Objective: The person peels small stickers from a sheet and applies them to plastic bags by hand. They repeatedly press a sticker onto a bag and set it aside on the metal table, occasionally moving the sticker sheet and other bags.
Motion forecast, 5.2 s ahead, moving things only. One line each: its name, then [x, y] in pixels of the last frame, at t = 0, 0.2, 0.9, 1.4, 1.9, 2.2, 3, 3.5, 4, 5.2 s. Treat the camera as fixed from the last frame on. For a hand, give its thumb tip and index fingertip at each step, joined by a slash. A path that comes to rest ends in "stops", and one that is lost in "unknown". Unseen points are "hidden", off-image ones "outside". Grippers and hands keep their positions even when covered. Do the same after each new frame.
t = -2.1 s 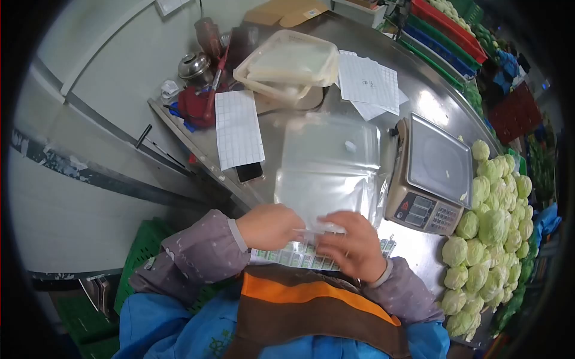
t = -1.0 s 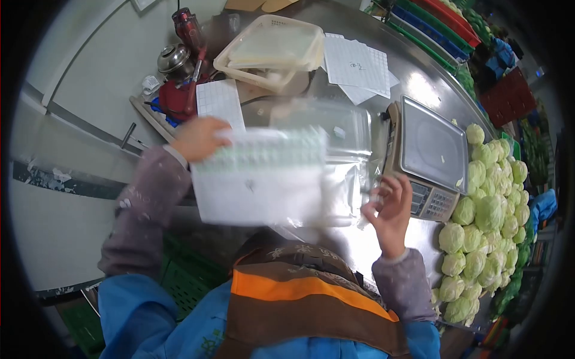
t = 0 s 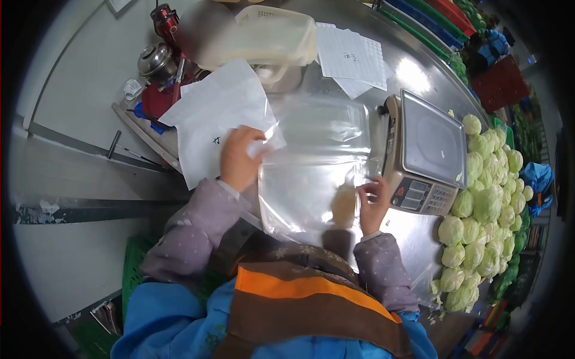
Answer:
white sheet of green stickers: [220, 121] [220, 121] [217, 114] [227, 143] [251, 201] [262, 221] [257, 249] [256, 250] [197, 141] [213, 134]
clear plastic bags: [314, 171] [314, 171] [307, 159] [307, 159] [307, 159] [307, 159] [307, 159] [307, 159] [307, 159] [313, 168]
left hand: [264, 148]/[262, 144] [278, 203]/[275, 197] [247, 90]/[244, 89] [214, 153]/[216, 141] [237, 196]/[228, 195] [244, 213]/[233, 212] [260, 229]/[253, 226] [259, 229]/[244, 226] [263, 179]/[270, 153] [271, 154]/[271, 150]
right hand: [359, 190]/[371, 177] [350, 190]/[361, 176] [378, 201]/[382, 194] [313, 151]/[304, 136] [301, 193]/[305, 189] [304, 209]/[317, 169] [305, 246]/[287, 236] [319, 252]/[288, 243] [350, 187]/[375, 159] [367, 183]/[375, 179]

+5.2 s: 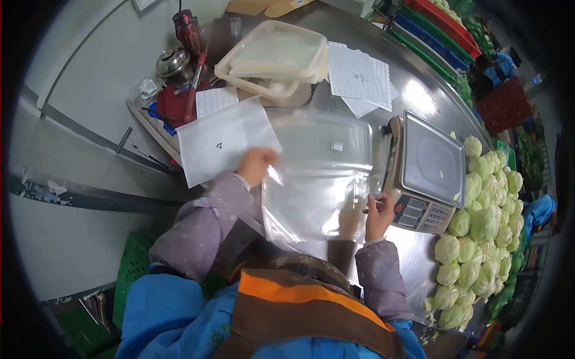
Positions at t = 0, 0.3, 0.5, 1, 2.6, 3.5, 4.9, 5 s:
white sheet of green stickers: [227, 142] [227, 142] [227, 142] [219, 127] [329, 192] [307, 199] [319, 227] [321, 229]
clear plastic bags: [316, 181] [319, 181] [319, 165] stops
left hand: [278, 165]/[278, 161] [282, 216]/[283, 209] [279, 147]/[281, 149] [197, 111]/[208, 98] [287, 235]/[306, 223] [261, 217]/[252, 180] [286, 211]/[282, 206] [288, 219]/[285, 211]
right hand: [367, 198]/[375, 194] [352, 203]/[355, 198] [373, 206]/[377, 197] [347, 208]/[347, 198] [396, 223]/[381, 203] [350, 244]/[354, 225] [384, 250]/[386, 241] [383, 243]/[388, 228]

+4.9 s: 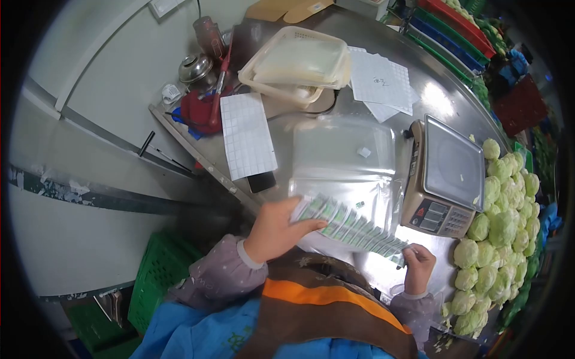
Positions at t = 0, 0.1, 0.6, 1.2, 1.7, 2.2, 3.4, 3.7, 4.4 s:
white sheet of green stickers: [346, 229] [349, 232] [339, 234] [344, 229] [280, 131] stops
clear plastic bags: [343, 171] [343, 171] [343, 171] [343, 171] [346, 184] [350, 182] [345, 184] [347, 188] [354, 179]
left hand: [315, 214]/[311, 209] [317, 221]/[314, 214] [323, 222]/[322, 216] [322, 221]/[319, 213] [308, 228]/[314, 218] [314, 187]/[308, 178] [304, 177]/[303, 173] [310, 220]/[313, 217] [285, 132]/[287, 135]
right hand: [406, 253]/[408, 244] [406, 246]/[410, 231] [347, 224]/[349, 205] [353, 227]/[367, 185] [360, 210]/[381, 185] [361, 210]/[381, 189] [379, 207]/[393, 197] [378, 202]/[394, 193] [359, 226]/[360, 211]

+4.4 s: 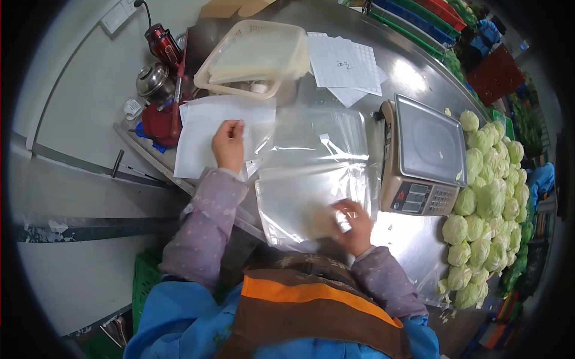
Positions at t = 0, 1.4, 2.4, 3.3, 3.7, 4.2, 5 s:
white sheet of green stickers: [220, 135] [222, 148] [273, 224] [273, 259] [283, 255] [281, 254] [275, 249]
left hand: [244, 133]/[247, 135] [197, 139]/[201, 129] [248, 251]/[237, 227] [268, 251]/[268, 249] [268, 249]/[267, 250] [272, 244]/[271, 244] [265, 235]/[264, 237]
right hand: [335, 220]/[334, 206] [342, 179]/[328, 164] [322, 229]/[320, 221] [295, 271]/[287, 260] [306, 257]/[301, 232] [314, 275]/[292, 273] [316, 262]/[302, 251]

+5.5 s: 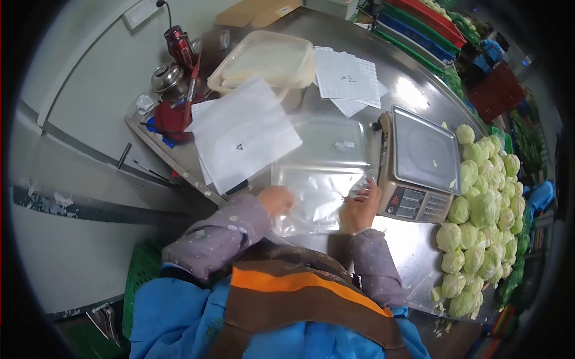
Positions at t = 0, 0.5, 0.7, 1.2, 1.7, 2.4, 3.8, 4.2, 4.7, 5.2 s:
white sheet of green stickers: [244, 135] [244, 135] [244, 135] [244, 135] [247, 130] [237, 133] [268, 221] [272, 222] [220, 153] [220, 153]
clear plastic bags: [319, 178] [322, 178] [324, 175] [328, 173] [312, 159] [312, 159] [312, 159] [312, 159] [316, 174] [320, 175]
left hand: [285, 215]/[285, 207] [290, 212]/[289, 205] [287, 162]/[280, 159] [299, 167]/[297, 159] [261, 110]/[253, 108] [216, 125]/[219, 119] [264, 202]/[257, 199] [265, 202]/[257, 199] [282, 219]/[292, 204] [291, 205]/[289, 202]
right hand: [350, 200]/[368, 179] [361, 199]/[375, 185] [368, 199]/[379, 188] [359, 199]/[362, 197] [373, 214]/[376, 212] [335, 153]/[327, 143] [308, 205]/[318, 167] [318, 205]/[322, 166] [347, 196]/[362, 172] [378, 201]/[398, 188]

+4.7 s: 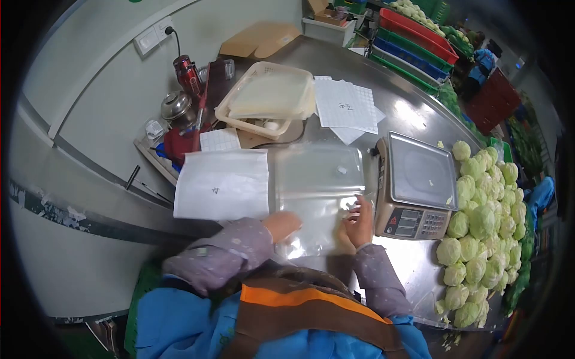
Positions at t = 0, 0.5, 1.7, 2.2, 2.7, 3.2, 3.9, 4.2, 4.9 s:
white sheet of green stickers: [222, 184] [222, 184] [222, 184] [223, 175] [226, 168] [237, 184] [249, 167] [251, 163] [244, 144]
left hand: [286, 242]/[295, 228] [295, 229]/[293, 227] [297, 238]/[299, 230] [259, 138]/[252, 130] [248, 166]/[254, 163] [264, 165]/[269, 149] [277, 152]/[268, 133] [251, 151]/[243, 125] [201, 148]/[196, 134]
right hand: [348, 219]/[360, 196] [377, 222]/[395, 208] [348, 224]/[351, 218] [365, 240]/[367, 236] [326, 189]/[329, 179] [330, 196]/[334, 194] [349, 240]/[352, 233] [314, 239]/[308, 224] [307, 170]/[305, 156]

